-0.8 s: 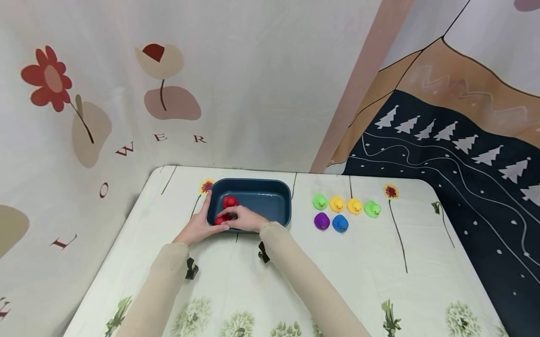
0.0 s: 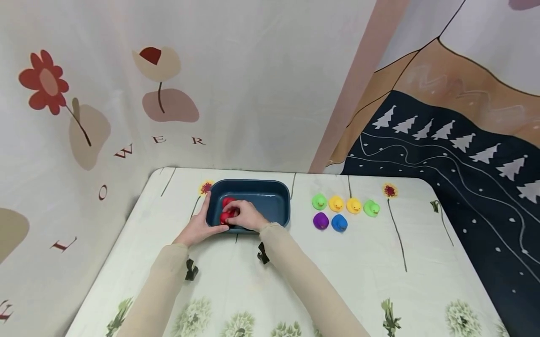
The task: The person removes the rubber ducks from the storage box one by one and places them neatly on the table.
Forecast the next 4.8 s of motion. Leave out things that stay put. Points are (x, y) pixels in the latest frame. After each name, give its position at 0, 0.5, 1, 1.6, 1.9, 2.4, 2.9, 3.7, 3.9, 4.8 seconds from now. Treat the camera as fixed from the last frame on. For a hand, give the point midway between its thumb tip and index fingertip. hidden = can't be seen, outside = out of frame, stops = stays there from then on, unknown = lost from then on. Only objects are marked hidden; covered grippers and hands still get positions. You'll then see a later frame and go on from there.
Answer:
red rubber duck: (227, 216) (230, 215) (238, 214) (256, 210) (264, 210) (280, 210) (298, 212) (331, 220) (336, 221) (357, 223)
right hand: (216, 218) (220, 216) (230, 212) (250, 209) (258, 209) (276, 208) (294, 210) (327, 219) (332, 219) (354, 221)

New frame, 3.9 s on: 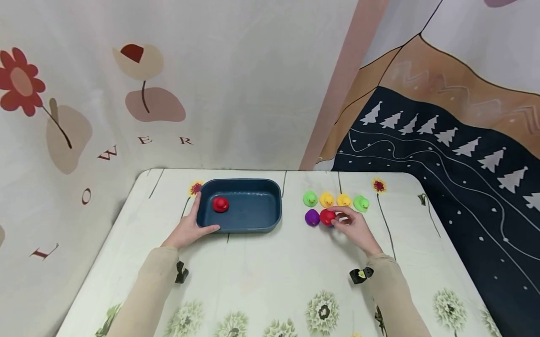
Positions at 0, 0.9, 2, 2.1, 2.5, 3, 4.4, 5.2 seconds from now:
red rubber duck: (327, 217) (348, 219) (348, 219) (348, 218) (348, 218) (348, 219) hidden (348, 219)
right hand: (323, 216) (345, 217) (345, 219) (345, 218) (345, 219) (345, 218) (313, 209) (277, 212)

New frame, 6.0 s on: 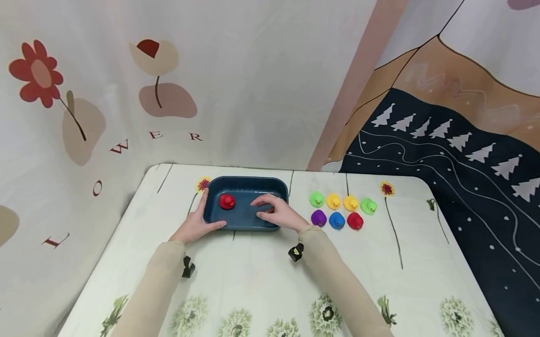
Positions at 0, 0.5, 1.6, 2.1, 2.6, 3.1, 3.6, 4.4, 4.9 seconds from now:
red rubber duck: (227, 201) (227, 201) (227, 201) (227, 211) (227, 214) (228, 214) (238, 212) (250, 214) (263, 211)
right hand: (247, 210) (236, 207) (218, 202) (218, 211) (218, 218) (219, 214) (230, 210) (243, 213) (256, 209)

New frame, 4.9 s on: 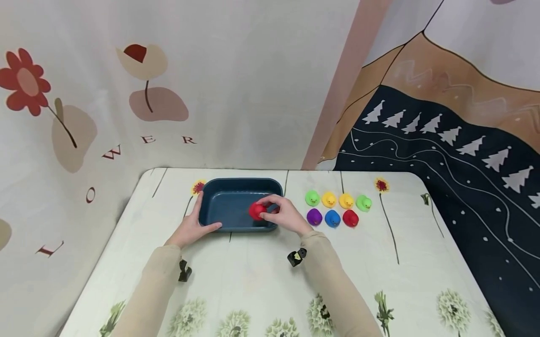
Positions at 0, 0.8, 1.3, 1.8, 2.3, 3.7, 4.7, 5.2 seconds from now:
red rubber duck: (257, 212) (275, 206) (287, 208) (300, 210) (310, 214) (347, 219) (368, 220) (369, 221)
right hand: (251, 210) (271, 204) (283, 206) (296, 209) (306, 211) (344, 217) (365, 218) (368, 217)

